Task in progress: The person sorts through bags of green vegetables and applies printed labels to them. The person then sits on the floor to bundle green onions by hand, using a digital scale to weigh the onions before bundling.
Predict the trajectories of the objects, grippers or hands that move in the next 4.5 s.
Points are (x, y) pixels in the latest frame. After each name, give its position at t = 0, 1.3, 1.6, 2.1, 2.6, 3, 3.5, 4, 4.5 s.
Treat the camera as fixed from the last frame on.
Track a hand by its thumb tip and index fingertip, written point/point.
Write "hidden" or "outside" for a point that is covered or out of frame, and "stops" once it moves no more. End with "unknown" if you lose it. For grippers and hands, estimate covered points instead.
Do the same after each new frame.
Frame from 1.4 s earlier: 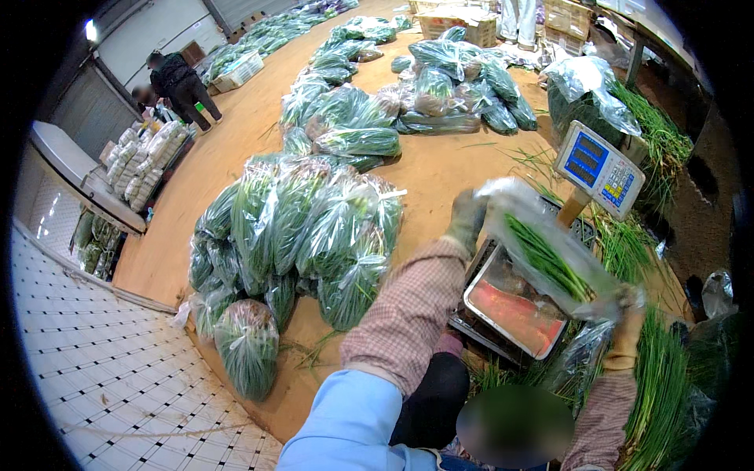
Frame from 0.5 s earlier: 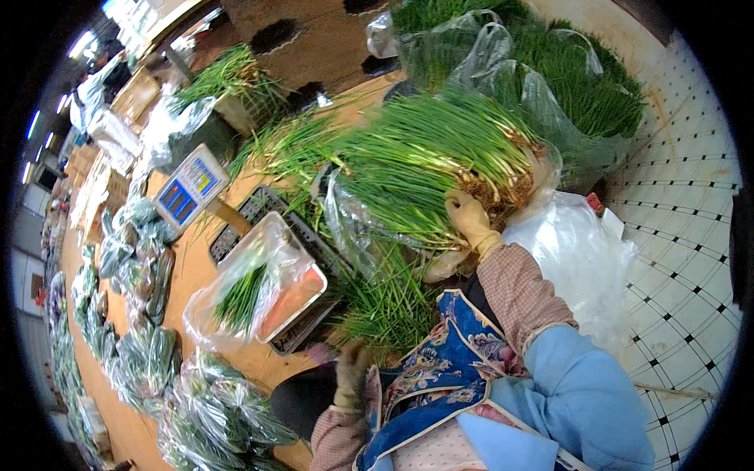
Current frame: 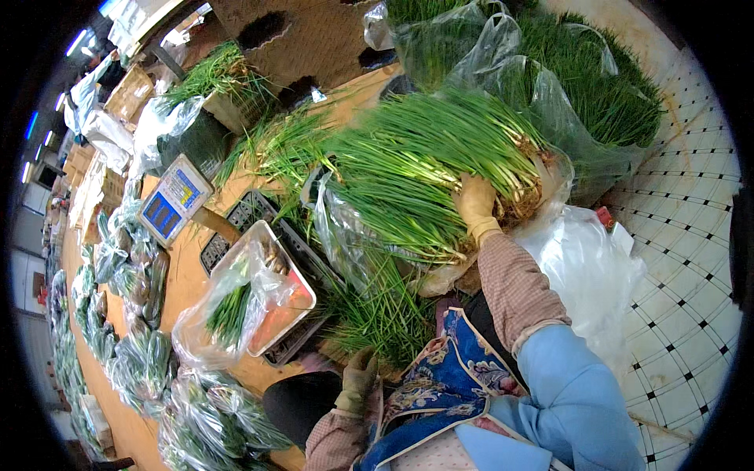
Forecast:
bunch of pale green onions: hidden (361, 258) (362, 288) (365, 294) (237, 213) (282, 141) stops
bunch of green onions with roots: hidden hidden hidden hidden hidden hidden (401, 234) (379, 268) (369, 317)
left hand: (373, 359)/(369, 349) (379, 307)/(381, 299) (374, 318)/(382, 315) (386, 333)/(394, 327) (227, 255)/(255, 215) (324, 250)/(327, 247) (404, 262)/(414, 259) (395, 316)/(389, 308) (393, 358)/(391, 343)
right hand: (455, 192)/(465, 178) (382, 316)/(396, 285) (397, 327)/(400, 304) (382, 320)/(384, 308) (461, 215)/(465, 197) (470, 207)/(473, 203) (411, 274)/(412, 261) (391, 291)/(400, 269) (392, 317)/(391, 308)

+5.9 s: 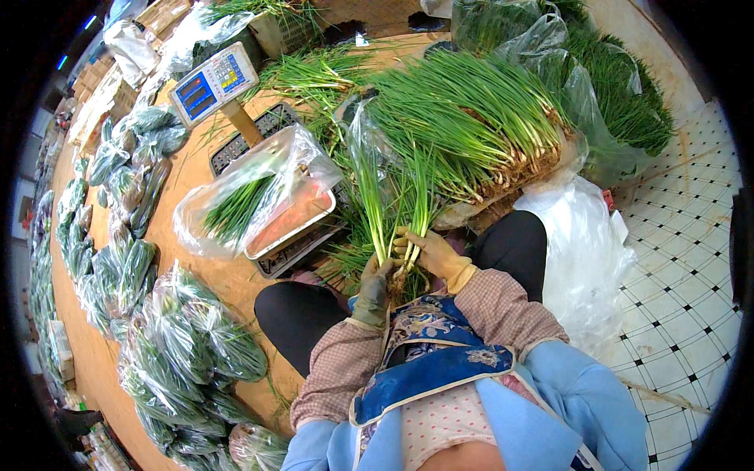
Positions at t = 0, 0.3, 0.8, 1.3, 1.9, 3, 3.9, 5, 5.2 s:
bunch of green onions with roots: (389, 218) (388, 219) (387, 216) (383, 209) (414, 209) (400, 206) (399, 218) (397, 209) (385, 204)
left hand: (388, 259)/(393, 252) (389, 257)/(394, 249) (386, 259)/(393, 252) (389, 259)/(389, 253) (419, 245)/(416, 238) (392, 258)/(385, 246) (401, 259)/(406, 259) (398, 255)/(407, 258) (396, 247)/(409, 244)
right hand: (411, 231)/(399, 232) (415, 230)/(401, 227) (411, 241)/(415, 234) (388, 220)/(397, 216) (437, 199)/(436, 208) (398, 218)/(408, 223) (404, 231)/(409, 237) (411, 230)/(412, 229) (431, 216)/(441, 212)

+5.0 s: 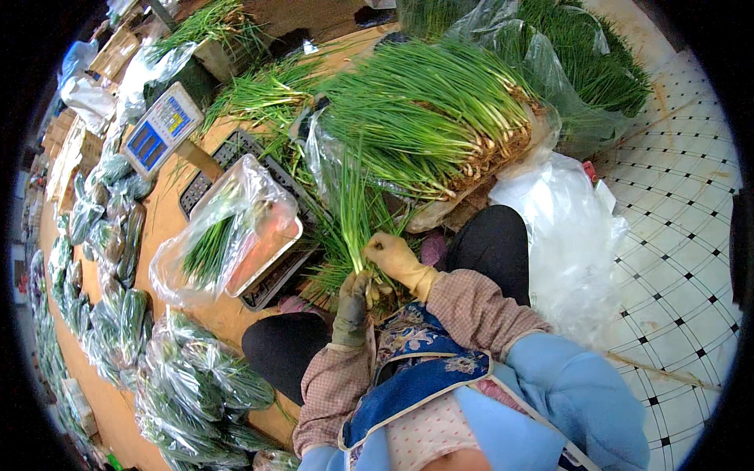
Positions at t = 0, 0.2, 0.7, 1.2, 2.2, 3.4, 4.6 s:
bunch of green onions with roots: (353, 226) (338, 225) (336, 233) (334, 230) (346, 229) (354, 227) (361, 218)
handful of green onions with roots: hidden hidden (425, 141) (397, 169) (379, 197) hidden hidden
left hand: (362, 275)/(373, 276) (357, 267)/(371, 261) (372, 261)/(379, 256) (373, 254)/(374, 242) (371, 257)/(373, 249) (369, 257)/(369, 252) (366, 261)/(376, 255)
right hand: (373, 244)/(375, 243) (394, 223)/(404, 217) (440, 158)/(446, 146) (407, 199)/(392, 202) (390, 223)/(387, 224) (391, 271)/(384, 268) (364, 254)/(364, 249)

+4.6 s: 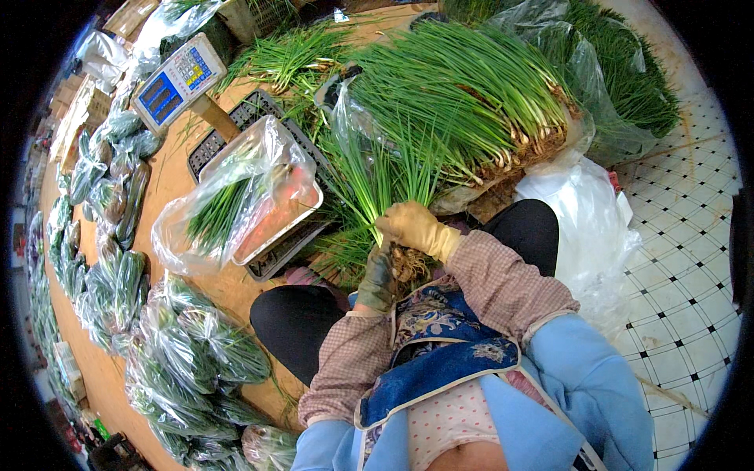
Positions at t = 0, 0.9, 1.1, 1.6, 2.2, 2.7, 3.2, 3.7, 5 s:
bunch of green onions with roots: (386, 194) (388, 207) (383, 207) (373, 210) (371, 209) (385, 211) (394, 224) (379, 225) (365, 226)
left hand: (387, 239)/(397, 234) (385, 239)/(398, 238) (400, 243)/(403, 237) (393, 251)/(395, 238) (384, 256)/(397, 244) (391, 252)/(406, 260) (393, 271)/(410, 279) (381, 263)/(398, 271) (390, 263)/(391, 259)
right hand: (387, 232)/(389, 227) (412, 217)/(413, 225) (404, 226)/(407, 225) (403, 218)/(403, 224) (397, 235)/(398, 226) (416, 229)/(408, 215) (403, 158)/(391, 134) (431, 171)/(436, 168) (377, 232)/(377, 215)

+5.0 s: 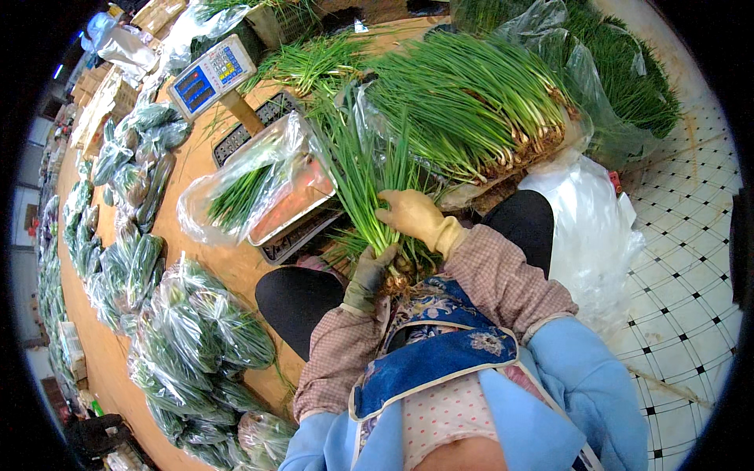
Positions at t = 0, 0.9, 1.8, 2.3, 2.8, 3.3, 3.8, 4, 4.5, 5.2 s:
bunch of green onions with roots: (371, 206) (380, 207) (367, 210) (408, 196) (354, 148) (213, 260) (246, 173) stops
small bunch of green onions: hidden hidden hidden hidden hidden hidden hidden hidden (434, 164) (377, 182)
left hand: (393, 245)/(395, 243) (389, 248)/(398, 247) (378, 246)/(393, 247) (414, 267)/(396, 233) (223, 227)/(190, 240) (181, 241)/(182, 238) (178, 237)/(169, 244) (191, 201)/(162, 211) (339, 193)/(328, 170) (388, 219)/(396, 218)
right hand: (382, 212)/(382, 199) (411, 225)/(410, 219) (418, 292)/(406, 280) (394, 225)/(388, 221) (336, 188)/(333, 178) (229, 222)/(203, 229) (274, 187)/(263, 172) (428, 172)/(433, 161) (449, 193)/(456, 191) (401, 222)/(408, 210)

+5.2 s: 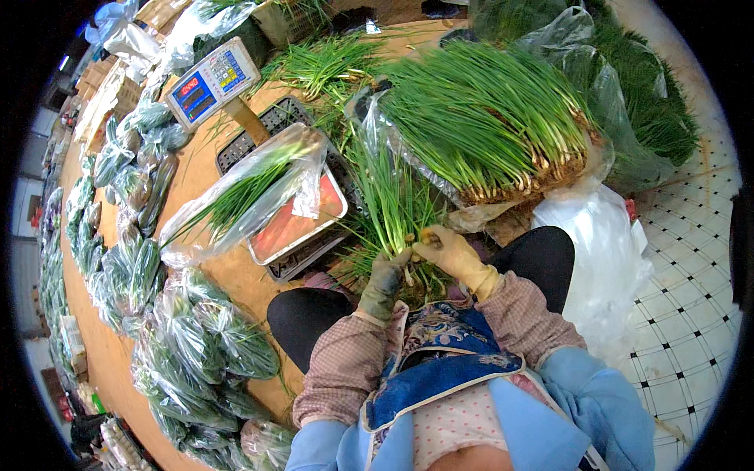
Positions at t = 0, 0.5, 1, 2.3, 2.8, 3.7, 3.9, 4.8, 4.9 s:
bunch of green onions with roots: hidden hidden hidden (458, 154) (384, 204) (370, 214) (379, 213) stops
left hand: (399, 246)/(407, 242) (415, 278)/(401, 258) (427, 275)/(418, 263) (429, 271)/(421, 260) (410, 247)/(415, 238) (390, 249)/(388, 242) (390, 248)/(389, 241) (379, 251)/(387, 242) (378, 249)/(385, 241)
right hand: (413, 253)/(420, 237) (464, 194)/(479, 188) (447, 201)/(459, 198) (469, 184)/(471, 185) (417, 265)/(410, 260) (436, 224)/(432, 235) (407, 231)/(421, 227) (395, 229)/(402, 234) (398, 227)/(402, 233)

